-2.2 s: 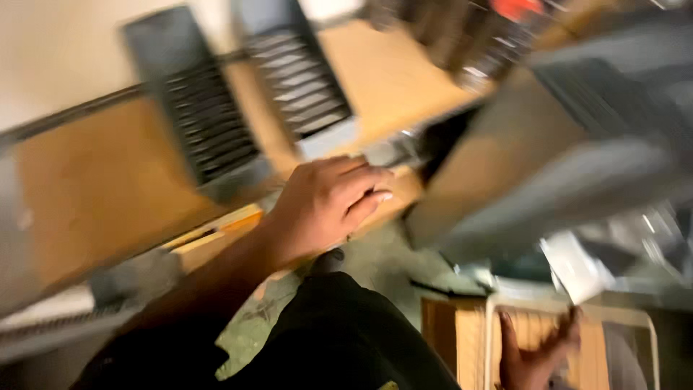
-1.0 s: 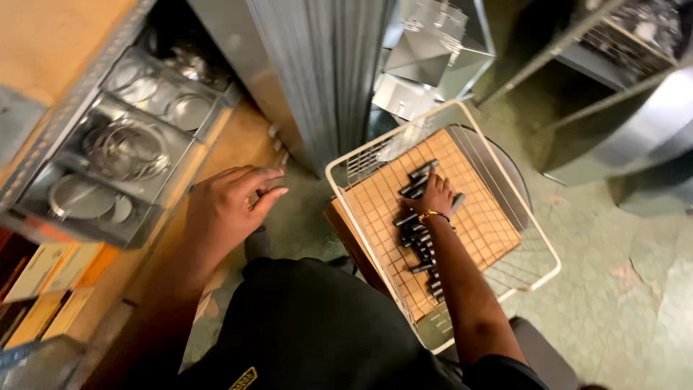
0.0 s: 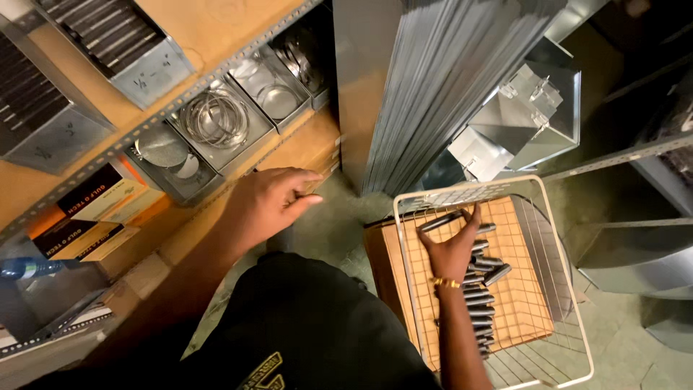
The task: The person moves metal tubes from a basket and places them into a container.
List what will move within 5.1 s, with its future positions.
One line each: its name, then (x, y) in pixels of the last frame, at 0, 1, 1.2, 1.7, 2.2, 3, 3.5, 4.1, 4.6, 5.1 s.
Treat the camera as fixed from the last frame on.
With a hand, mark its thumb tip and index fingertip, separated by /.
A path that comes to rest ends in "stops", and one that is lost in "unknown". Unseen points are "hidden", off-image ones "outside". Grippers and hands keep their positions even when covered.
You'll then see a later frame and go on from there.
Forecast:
dark metal tube: (441, 221) outside outside hidden hidden hidden hidden hidden hidden hidden
dark metal tube: (474, 233) (474, 233) (474, 233) (474, 233) (474, 233) (474, 233) (474, 233) (475, 232) (461, 226) (361, 189)
left hand: (315, 199)/(320, 174) outside (12, 108)/(11, 101) (47, 130)/(61, 134) (40, 53)/(37, 47) (391, 227)/(400, 213) (422, 250)/(426, 228) (421, 249)/(419, 228) (424, 239)/(425, 223) (367, 203)/(369, 195)
right hand: (418, 232)/(479, 205) (201, 159)/(197, 65) (203, 138)/(192, 51) (221, 130)/(224, 49) (273, 155)/(301, 92) (415, 271)/(452, 251) (449, 271)/(476, 259) (457, 239)/(496, 218) (439, 235)/(497, 209) (347, 216)/(384, 169)

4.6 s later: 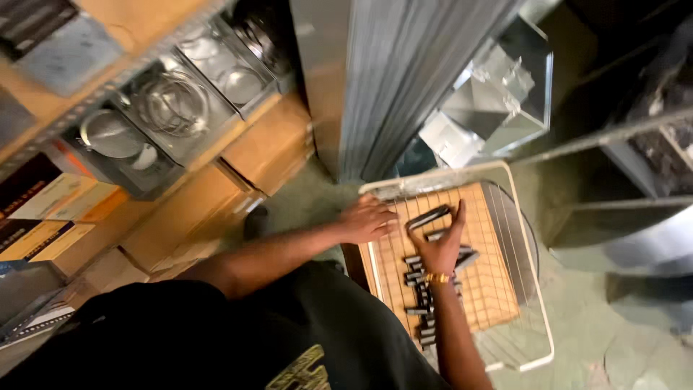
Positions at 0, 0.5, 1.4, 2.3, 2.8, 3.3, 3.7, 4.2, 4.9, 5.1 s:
dark metal tube: (429, 217) (320, 182) outside hidden hidden hidden hidden hidden hidden hidden
left hand: (394, 229)/(395, 214) (326, 196)/(330, 188) outside outside (289, 175)/(286, 170) (387, 241)/(385, 232) (399, 249)/(398, 236) (399, 248)/(399, 237) (399, 250)/(399, 234) (410, 243)/(408, 242)
right hand: (408, 226)/(465, 198) (305, 210)/(339, 160) (206, 146)/(225, 74) (237, 166)/(274, 104) (325, 230)/(345, 216) (395, 290)/(402, 292) (422, 305)/(457, 299) (424, 302)/(473, 285) (429, 299)/(493, 281) (407, 291)/(489, 266)

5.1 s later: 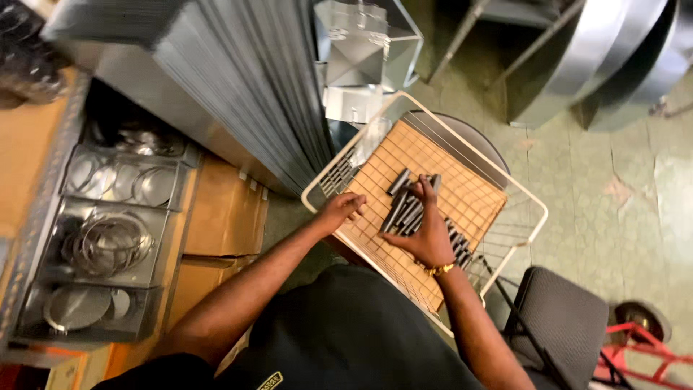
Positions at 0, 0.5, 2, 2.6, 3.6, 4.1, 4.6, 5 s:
dark metal tube: (405, 214) (278, 228) hidden hidden hidden hidden hidden hidden
dark metal tube: hidden hidden hidden hidden (444, 241) (435, 233) (429, 227) (342, 230)
left hand: (363, 201)/(364, 201) (279, 233)/(279, 216) outside (59, 264)/(57, 254) (360, 210)/(353, 213) (360, 209)/(352, 215) (363, 214)/(352, 211) (347, 233)/(350, 213)
right hand: (378, 238)/(423, 172) (273, 287)/(277, 215) (144, 281)/(87, 217) (255, 253)/(259, 199) (431, 258)/(455, 239) (416, 246)/(449, 209) (405, 239)/(446, 193) (339, 258)/(356, 198)

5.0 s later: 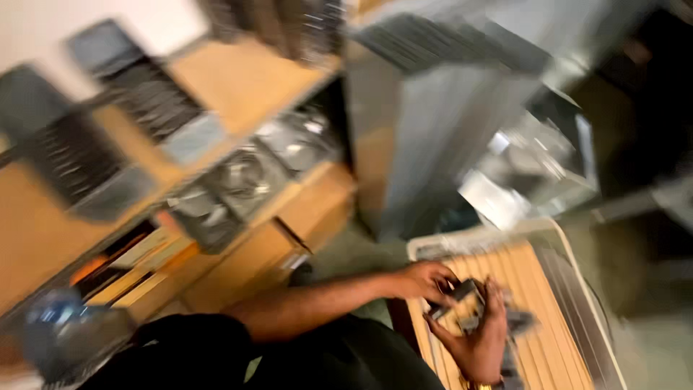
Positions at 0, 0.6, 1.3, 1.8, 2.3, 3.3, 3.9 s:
dark metal tube: (452, 299) (208, 149) (137, 58) hidden hidden hidden hidden
left hand: (452, 304)/(460, 289) (212, 158)/(215, 137) (127, 56)/(117, 20) (134, 77)/(126, 76) (291, 171)/(279, 163) (448, 297)/(434, 289) (450, 292)/(438, 284)
right hand: (432, 319)/(489, 284) (335, 254)/(366, 189) (320, 223)/(357, 167) (343, 237)/(383, 187) (374, 273)/(416, 237) (474, 318)/(501, 318) (472, 312)/(516, 282)

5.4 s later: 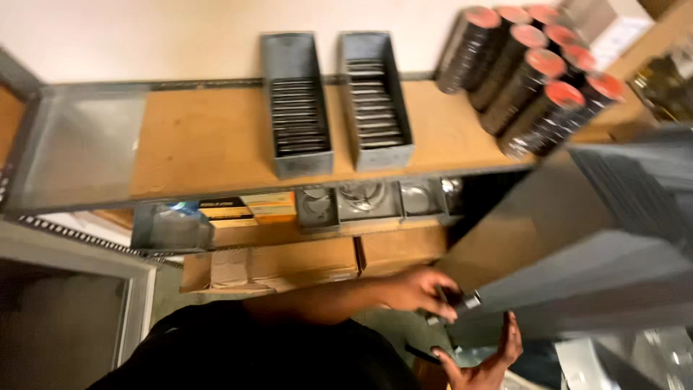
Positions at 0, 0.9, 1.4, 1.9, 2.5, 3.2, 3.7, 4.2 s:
left hand: (451, 317)/(462, 304) (305, 119)/(300, 124) (307, 123)/(302, 123) (476, 279)/(472, 278) outside outside stops

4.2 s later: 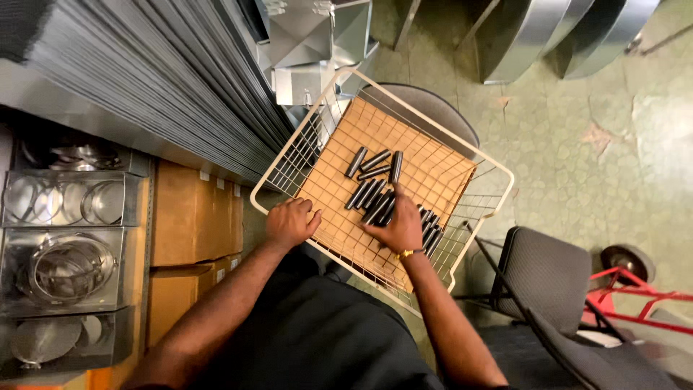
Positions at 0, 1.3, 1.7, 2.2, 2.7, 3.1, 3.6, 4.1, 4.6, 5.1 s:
dark metal tube: (378, 209) outside outside outside hidden hidden hidden hidden hidden hidden
left hand: (321, 213)/(308, 214) outside outside outside outside outside (167, 313)/(172, 310) (331, 245)/(327, 233) (342, 237)/(335, 221) (338, 238)/(332, 224)
right hand: (358, 230)/(395, 182) (171, 349)/(113, 286) (106, 357)/(46, 300) (94, 350)/(65, 282) (105, 351)/(67, 298) (128, 352)/(106, 292) (256, 321)/(277, 302) (385, 278)/(396, 283) (384, 267)/(397, 265) (392, 236)/(421, 202)

